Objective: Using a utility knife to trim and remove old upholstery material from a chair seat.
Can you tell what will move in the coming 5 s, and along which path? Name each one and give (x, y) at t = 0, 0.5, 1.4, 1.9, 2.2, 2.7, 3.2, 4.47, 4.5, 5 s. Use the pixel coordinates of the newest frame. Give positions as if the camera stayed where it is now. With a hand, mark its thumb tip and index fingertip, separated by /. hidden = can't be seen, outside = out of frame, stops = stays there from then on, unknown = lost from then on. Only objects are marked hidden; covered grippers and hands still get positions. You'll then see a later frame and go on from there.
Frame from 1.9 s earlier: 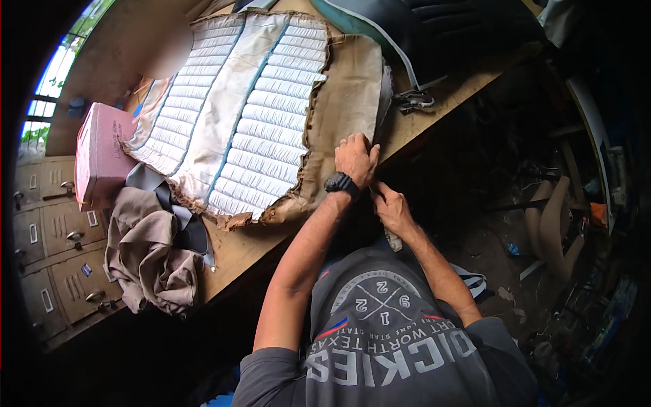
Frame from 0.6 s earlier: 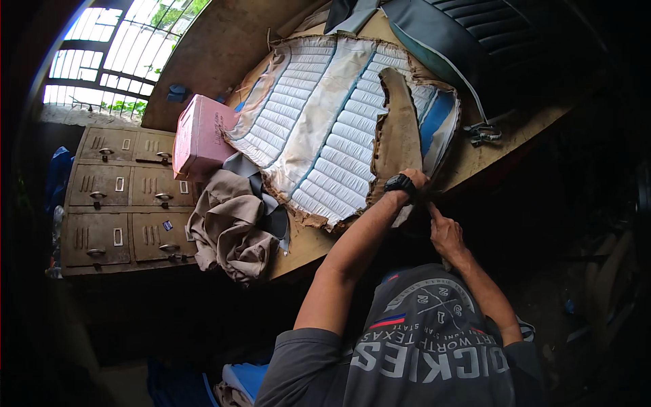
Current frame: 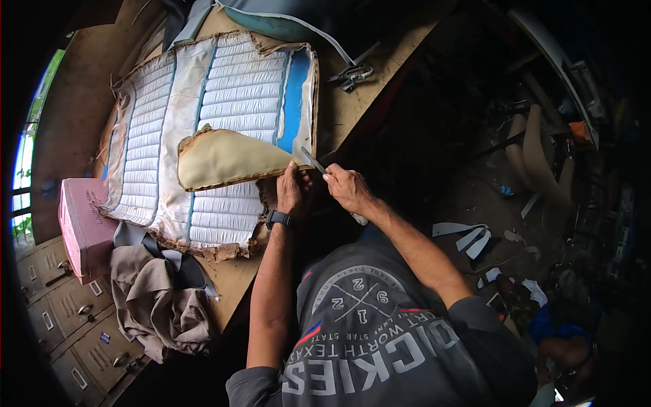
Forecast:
old quilted seat cover with tan side panel: (212, 142) (214, 144) (216, 140) (215, 136) (212, 128) (202, 138) (202, 140) (204, 138) (202, 139) (198, 149)
knife with wrapped handle: (334, 185) (330, 182) (326, 189) (333, 201) (317, 203) (315, 209) (310, 200) (314, 223) (313, 222) (312, 216)
left hand: (290, 161)/(302, 172) (289, 159)/(300, 171) (280, 161)/(287, 170) (292, 161)/(289, 173) (254, 162)/(263, 171) (245, 163)/(253, 171) (249, 163)/(258, 171) (278, 171)/(271, 183) (277, 173)/(270, 186) (268, 182)/(277, 198)
right hand: (327, 174)/(331, 175) (320, 171)/(325, 172) (317, 179)/(324, 180) (325, 189)/(331, 193) (312, 191)/(311, 185) (306, 198)/(299, 174) (303, 191)/(296, 173) (312, 216)/(306, 194) (311, 215)/(306, 194) (304, 206)/(298, 188)

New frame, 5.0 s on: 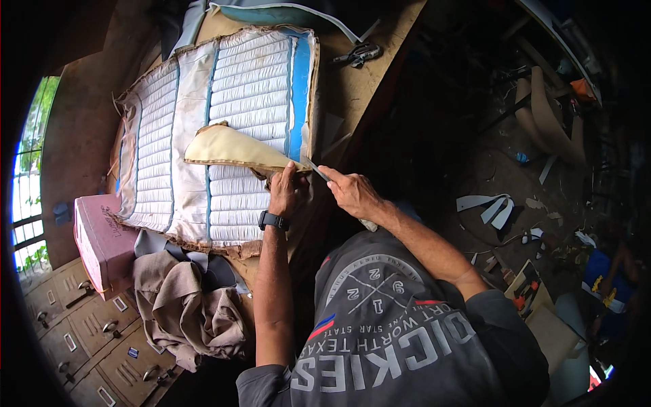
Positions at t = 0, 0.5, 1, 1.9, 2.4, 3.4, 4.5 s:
old quilted seat cover with tan side panel: (215, 140) (217, 138) (216, 139) (200, 126) (201, 129) (196, 137) (219, 139)
knife with wrapped handle: (340, 192) (334, 186) (343, 198) (300, 197) (299, 205) (299, 215) (349, 211)
left hand: (291, 164)/(302, 180) (290, 162)/(302, 180) (284, 163)/(297, 180) (215, 154)/(238, 176) (215, 159)/(234, 168) (197, 180)/(217, 176) (326, 167)/(301, 182)
right hand: (331, 183)/(322, 166) (325, 178)/(315, 161) (335, 190)/(324, 171) (289, 190)/(273, 165) (285, 198)/(270, 177) (293, 210)/(276, 189) (344, 209)/(332, 190)

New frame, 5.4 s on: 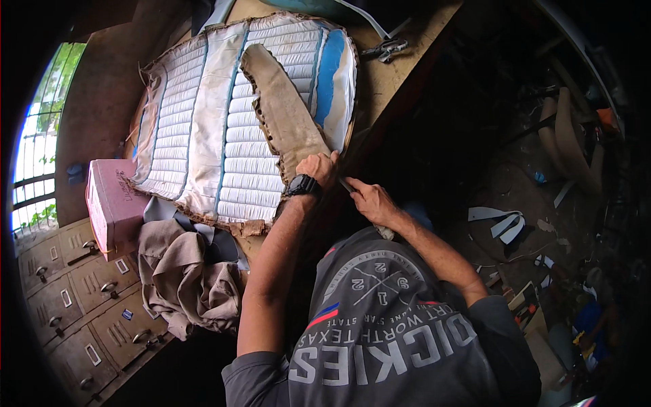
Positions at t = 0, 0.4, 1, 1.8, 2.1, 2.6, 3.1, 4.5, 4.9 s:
old quilted seat cover with tan side panel: (239, 122) (236, 129) (241, 144) (242, 127) (245, 114) (240, 114) stops
knife with wrapped handle: (362, 203) (372, 206) (382, 208) (369, 199) (359, 206) (343, 206) (337, 206) (334, 204) (339, 209)
left hand: (338, 153)/(322, 167) (346, 162)/(336, 162) (354, 159)/(346, 159) (337, 163)/(325, 177) (320, 167)/(313, 179) (295, 167)/(298, 169) (297, 162)/(301, 169) (292, 163)/(298, 168) (289, 174)/(298, 175)
right hand: (354, 193)/(347, 178) (359, 196)/(354, 186) (370, 195)/(367, 193) (359, 193)/(350, 178) (349, 196)/(339, 180) (334, 196)/(327, 176) (331, 196)/(329, 179) (329, 193)/(325, 176) (333, 197)/(332, 183)

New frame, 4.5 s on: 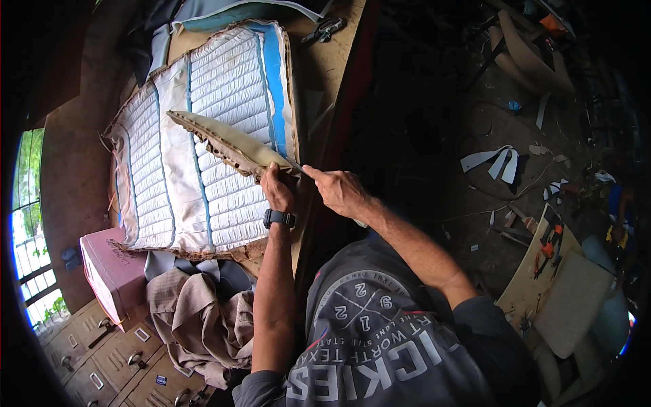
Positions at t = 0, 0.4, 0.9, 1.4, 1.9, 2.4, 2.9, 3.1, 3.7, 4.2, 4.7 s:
old quilted seat cover with tan side panel: (203, 144) (206, 141) (207, 138) (208, 136) (210, 139) (216, 138) (209, 138) stops
knife with wrapped handle: (328, 191) (334, 194) (339, 197) (330, 194) (335, 200) (330, 218) (319, 197) (323, 195) (329, 204) (330, 201) (323, 194)
left hand: (273, 167)/(280, 172) (273, 179)/(282, 178) (272, 181)/(281, 181) (271, 179)/(280, 180) (273, 177)/(282, 179) (297, 163)/(285, 170) (275, 176)/(279, 172) (279, 175)/(282, 171) (282, 183)/(280, 171) stops
right hand: (318, 182)/(308, 166) (324, 184)/(318, 171) (329, 189)/(318, 176) (316, 185)/(309, 171) (324, 194)/(317, 178) (325, 212)/(316, 190) (313, 192)/(306, 174) (314, 190)/(307, 174) (321, 198)/(312, 180) (321, 196)/(313, 178) (315, 187)/(307, 170)

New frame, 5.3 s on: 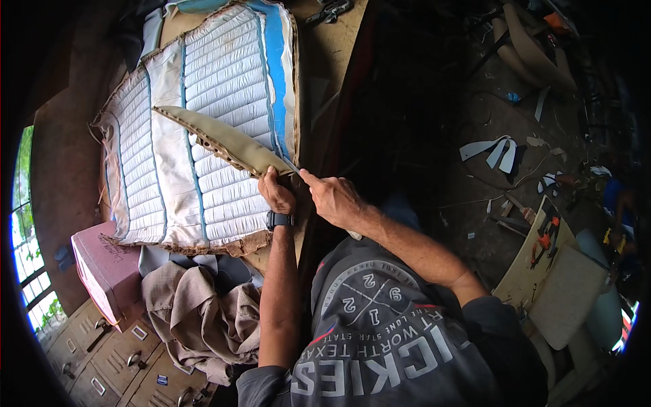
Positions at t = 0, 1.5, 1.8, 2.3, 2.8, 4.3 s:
old quilted seat cover with tan side panel: (199, 130) (201, 128) (202, 134) (198, 141) (195, 147) (192, 147)
knife with wrapped handle: (321, 197) (327, 218) (323, 216) (319, 215) (318, 221) (313, 225)
left hand: (275, 172)/(273, 167) (270, 168)/(278, 173) (288, 165)/(300, 146) (283, 160)/(286, 179) (286, 162)/(292, 180) (276, 170)/(282, 182)
right hand: (313, 190)/(305, 171) (315, 210)/(310, 186) (315, 205)/(312, 183) (311, 202)/(309, 182) (310, 210)/(311, 185) (310, 220)/(307, 193)

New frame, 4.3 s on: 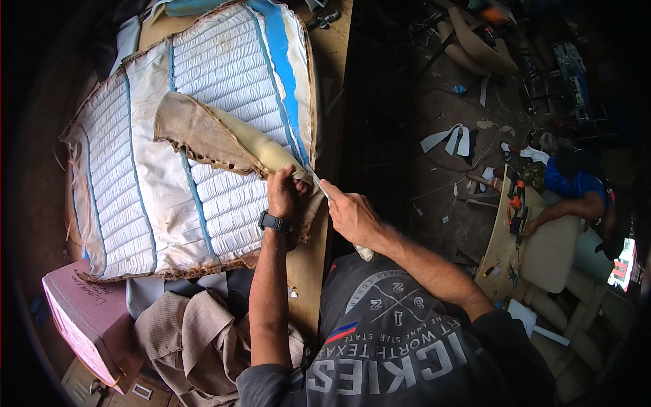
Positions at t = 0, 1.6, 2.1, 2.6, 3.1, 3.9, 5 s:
old quilted seat cover with tan side panel: (191, 147) (204, 140) (204, 133) (197, 126) (183, 128) (193, 137) (222, 167)
knife with wrapped handle: (339, 211) (358, 197) (366, 192) (374, 189) (324, 205) (305, 221) (370, 188)
left hand: (287, 165)/(294, 177) (287, 146)/(287, 161) (308, 149)/(304, 137) (302, 162)/(289, 147) (255, 213)/(246, 215) (244, 204)/(246, 198) (343, 234)/(333, 224)
right hand: (334, 207)/(327, 180) (351, 185)/(340, 167) (362, 183)/(357, 168) (370, 182)/(363, 180) (293, 234)/(301, 191) (280, 248)/(290, 215) (361, 190)/(359, 189)

